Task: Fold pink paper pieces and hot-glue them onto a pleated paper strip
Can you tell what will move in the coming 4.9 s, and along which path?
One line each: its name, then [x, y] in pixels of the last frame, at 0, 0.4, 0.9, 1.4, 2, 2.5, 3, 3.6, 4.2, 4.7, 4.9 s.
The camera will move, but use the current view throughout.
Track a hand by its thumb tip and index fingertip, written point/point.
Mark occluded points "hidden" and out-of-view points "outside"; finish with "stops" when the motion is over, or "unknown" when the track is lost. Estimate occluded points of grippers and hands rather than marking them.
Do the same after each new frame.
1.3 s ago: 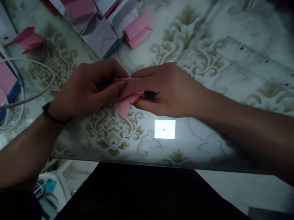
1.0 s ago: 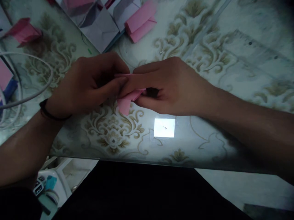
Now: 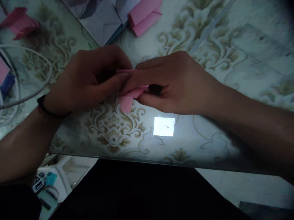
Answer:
folded pink paper piece: [129, 93] [129, 93] [128, 93] [122, 93] stops
left hand: [130, 77]/[128, 77] [131, 76]/[127, 76] [130, 76]/[127, 77] [122, 74]/[123, 80] [121, 73]/[122, 82] [121, 74]/[122, 81] [121, 74]/[121, 81] [121, 74]/[121, 80] [123, 73]/[123, 79] stops
right hand: [135, 92]/[124, 97] [135, 93]/[123, 97] [134, 91]/[122, 97] [131, 93]/[118, 97] [131, 93]/[119, 96] stops

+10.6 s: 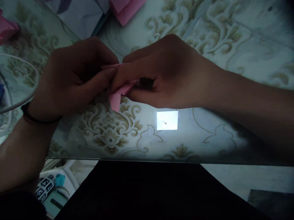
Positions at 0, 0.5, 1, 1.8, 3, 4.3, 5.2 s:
folded pink paper piece: [119, 89] [118, 90] [112, 91] stops
left hand: [118, 74]/[117, 71] [115, 76]/[114, 72] [107, 71]/[111, 77] [107, 72]/[110, 78] [108, 70]/[111, 78] [110, 72]/[112, 76] [111, 72]/[114, 73]
right hand: [127, 89]/[114, 100] [124, 89]/[115, 96] [121, 91]/[110, 95] [121, 90]/[110, 95] [122, 90]/[110, 94] stops

